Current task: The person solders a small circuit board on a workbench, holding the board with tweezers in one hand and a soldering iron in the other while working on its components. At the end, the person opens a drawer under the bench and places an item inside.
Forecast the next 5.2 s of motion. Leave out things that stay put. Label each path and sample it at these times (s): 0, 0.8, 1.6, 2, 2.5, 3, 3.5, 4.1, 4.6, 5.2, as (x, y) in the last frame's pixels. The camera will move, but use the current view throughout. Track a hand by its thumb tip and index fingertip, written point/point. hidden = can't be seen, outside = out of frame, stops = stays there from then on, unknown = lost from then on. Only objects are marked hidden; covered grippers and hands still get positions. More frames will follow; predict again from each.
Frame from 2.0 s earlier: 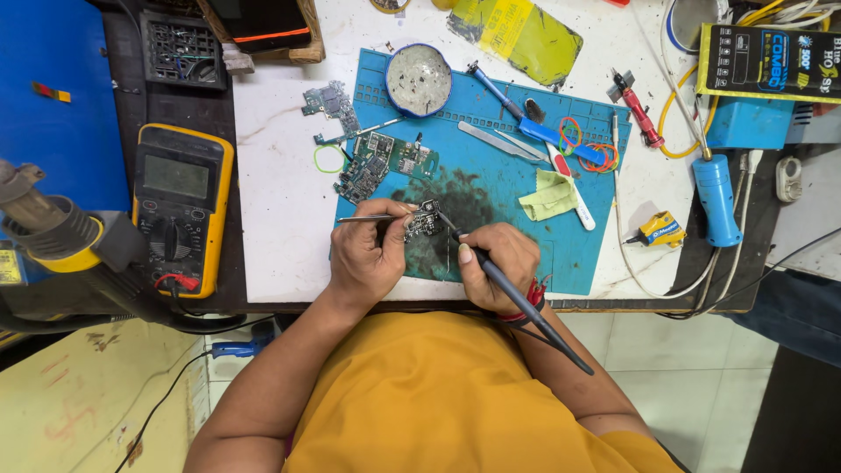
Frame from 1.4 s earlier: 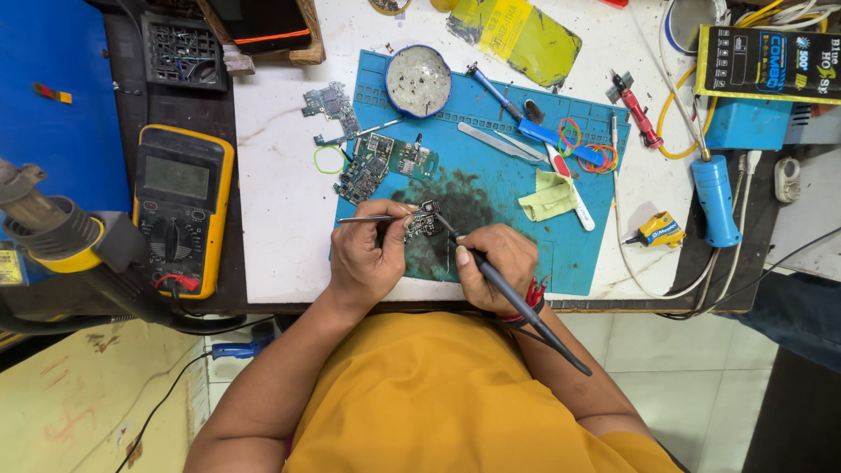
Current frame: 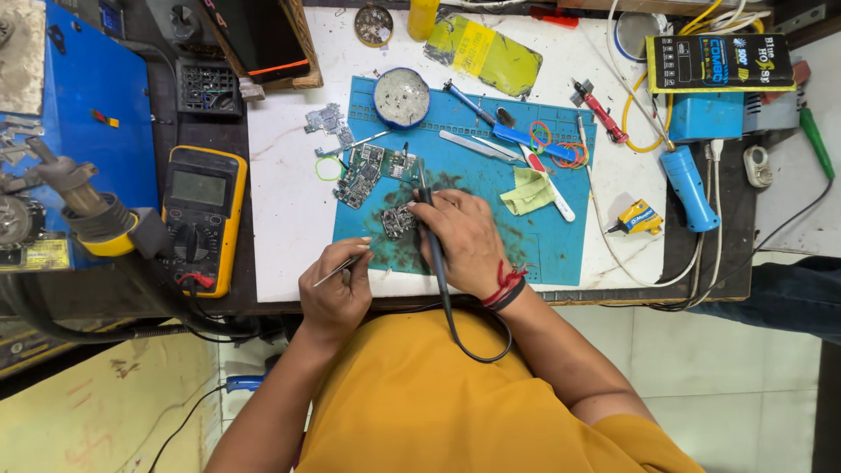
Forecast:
soldering iron with dark blue handle: (432, 236) (485, 264) (497, 288) (498, 288) (498, 286) (497, 287) (498, 286) (498, 286) (494, 283) (486, 279)
metal tweezers: (339, 268) (369, 211) (381, 237) (382, 236) (381, 237) (380, 237) (380, 236) (380, 235) (376, 234) (364, 228)
small black circuit board: (398, 219) (413, 202) (419, 220) (420, 219) (419, 218) (418, 218) (418, 219) (419, 219) (415, 218) (410, 215)
left hand: (370, 251)/(356, 248) (402, 211)/(397, 206) (412, 235)/(404, 228) (413, 234)/(404, 228) (413, 234)/(404, 228) (411, 234)/(403, 228) (412, 234)/(403, 228) (412, 235)/(403, 227) (408, 233)/(399, 226) (400, 227)/(391, 221)
right hand: (426, 232)/(414, 203) (456, 238)/(462, 226) (461, 261)/(469, 260) (461, 260)/(470, 259) (460, 258)/(468, 257) (460, 258)/(468, 257) (460, 258)/(467, 254) (460, 258)/(468, 255) (456, 255)/(463, 251) (449, 252)/(456, 249)

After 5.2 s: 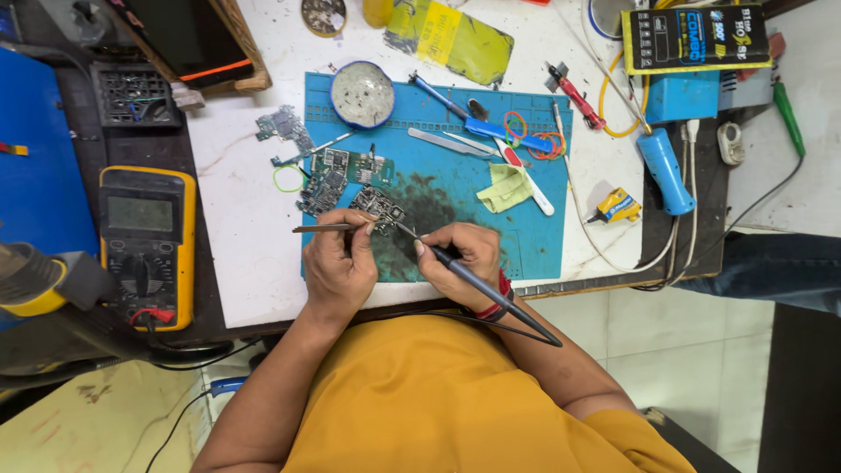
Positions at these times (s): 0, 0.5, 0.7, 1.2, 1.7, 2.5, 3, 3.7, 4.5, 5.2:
soldering iron with dark blue handle: (460, 269) (447, 255) (449, 239) (458, 227) (450, 254) (474, 266) (473, 269) stops
metal tweezers: (331, 227) (314, 212) (315, 192) (326, 175) (315, 200) (343, 214) (342, 217) stops
small black circuit board: (378, 209) (370, 198) (370, 184) (378, 173) (373, 197) (390, 209) stops
left hand: (369, 222)/(359, 217) (355, 208)/(347, 202) (355, 192)/(349, 186) (362, 180)/(356, 173) (359, 205)/(350, 198) (378, 216)/(368, 211) (380, 219)/(370, 213) stops
right hand: (421, 245)/(428, 241) (410, 234)/(418, 230) (411, 219)/(418, 214) (416, 208)/(425, 203) (414, 234)/(421, 230) (432, 242)/(441, 241) stops

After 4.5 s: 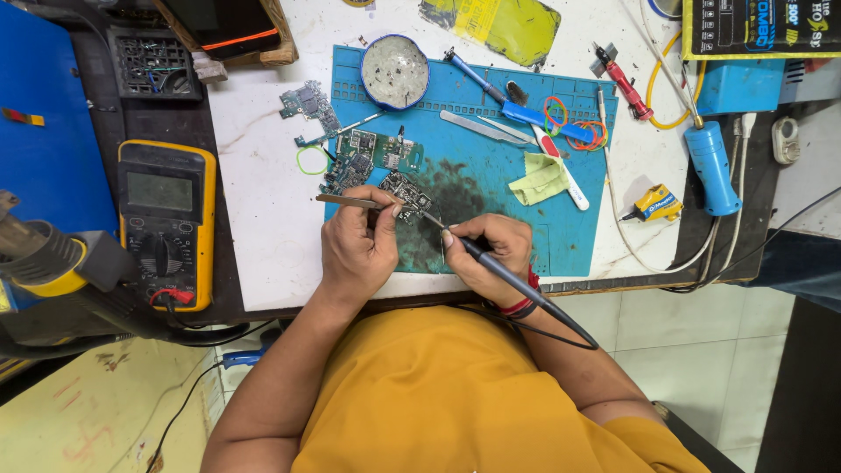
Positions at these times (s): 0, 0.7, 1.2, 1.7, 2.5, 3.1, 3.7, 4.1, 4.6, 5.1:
right hand: (449, 234)/(457, 233) (452, 233)/(462, 232) (450, 231)/(460, 231) (451, 232)/(460, 232) (451, 233)/(461, 233) (445, 238)/(459, 230) (443, 238)/(458, 233) (442, 237)/(457, 232) (442, 237)/(457, 232) (454, 214)/(460, 201)

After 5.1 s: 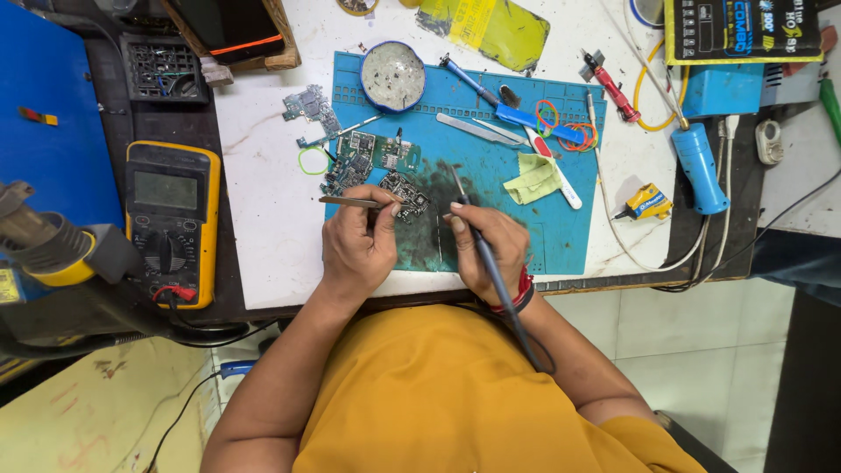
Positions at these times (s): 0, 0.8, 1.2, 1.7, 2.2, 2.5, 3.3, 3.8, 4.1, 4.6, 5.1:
soldering iron with dark blue handle: (484, 252) (463, 233) (463, 236) (459, 239) (461, 233) (485, 236) (488, 242) stops
metal tweezers: (359, 201) (312, 128) (328, 85) (326, 91) (302, 112) (331, 190) (352, 207) stops
left hand: (395, 204)/(385, 198) (356, 125)/(342, 114) (365, 76)/(355, 72) (359, 83)/(351, 83) (349, 102)/(337, 98) (371, 186)/(361, 181) (388, 199)/(380, 196) stops
right hand: (450, 218)/(456, 205) (428, 219)/(441, 174) (440, 224)/(450, 182) (435, 230)/(440, 189) (435, 214)/(448, 188) (454, 218)/(461, 203) (456, 223)/(460, 212) stops

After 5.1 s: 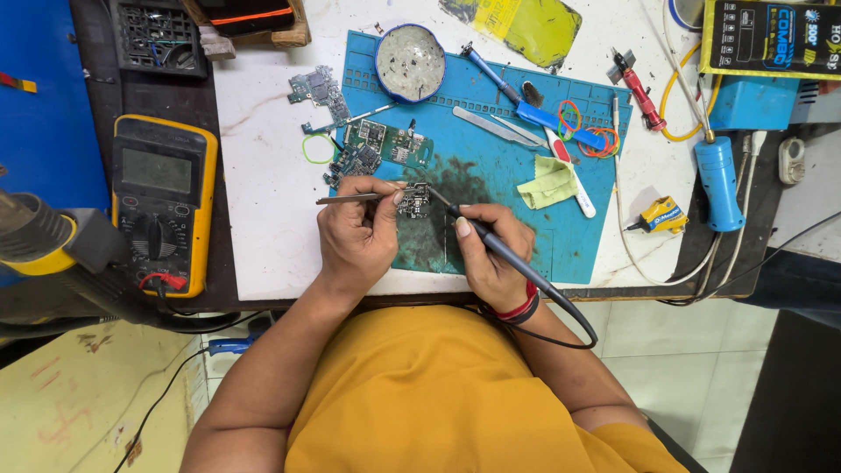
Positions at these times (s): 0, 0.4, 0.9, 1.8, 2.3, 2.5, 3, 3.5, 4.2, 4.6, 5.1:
soldering iron with dark blue handle: (493, 243) (492, 242) (492, 242) (523, 214) (472, 201) (438, 185) (453, 194) (458, 201) (483, 250) (482, 249) (473, 242)
metal tweezers: (357, 198) (357, 197) (357, 197) (349, 174) (320, 159) (308, 155) (316, 170) (336, 185) (349, 190) stops
small black circuit board: (410, 200) (409, 199) (409, 198) (407, 181) (407, 181) (405, 173) (425, 180) (413, 180) (418, 194) stops
left hand: (397, 190)/(385, 189) (397, 191)/(387, 188) (396, 190)/(386, 187) (388, 168)/(376, 162) (358, 150)/(340, 140) (344, 145)/(326, 137) (353, 166)/(337, 156) (372, 177)/(360, 172) (386, 187)/(372, 184) stops
right hand: (462, 220)/(466, 211) (463, 220)/(467, 211) (462, 219)/(466, 211) (493, 185)/(504, 180) (428, 188)/(450, 159) (396, 190)/(429, 138) (420, 199)/(434, 155) (428, 198)/(444, 153) (449, 223)/(454, 216) (450, 225)/(456, 217) (439, 221)/(453, 208)

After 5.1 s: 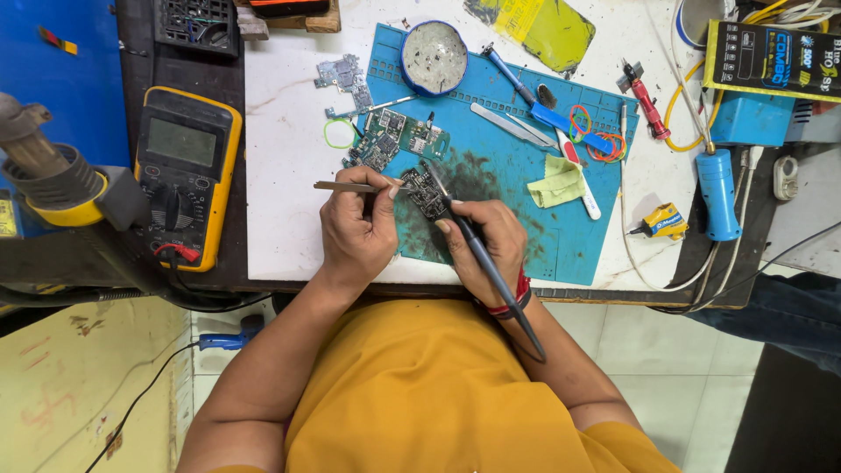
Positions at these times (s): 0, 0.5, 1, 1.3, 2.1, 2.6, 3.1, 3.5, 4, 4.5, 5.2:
soldering iron with dark blue handle: (476, 246) (476, 260) stops
right hand: (443, 223)/(458, 210) (441, 234)/(453, 229) stops

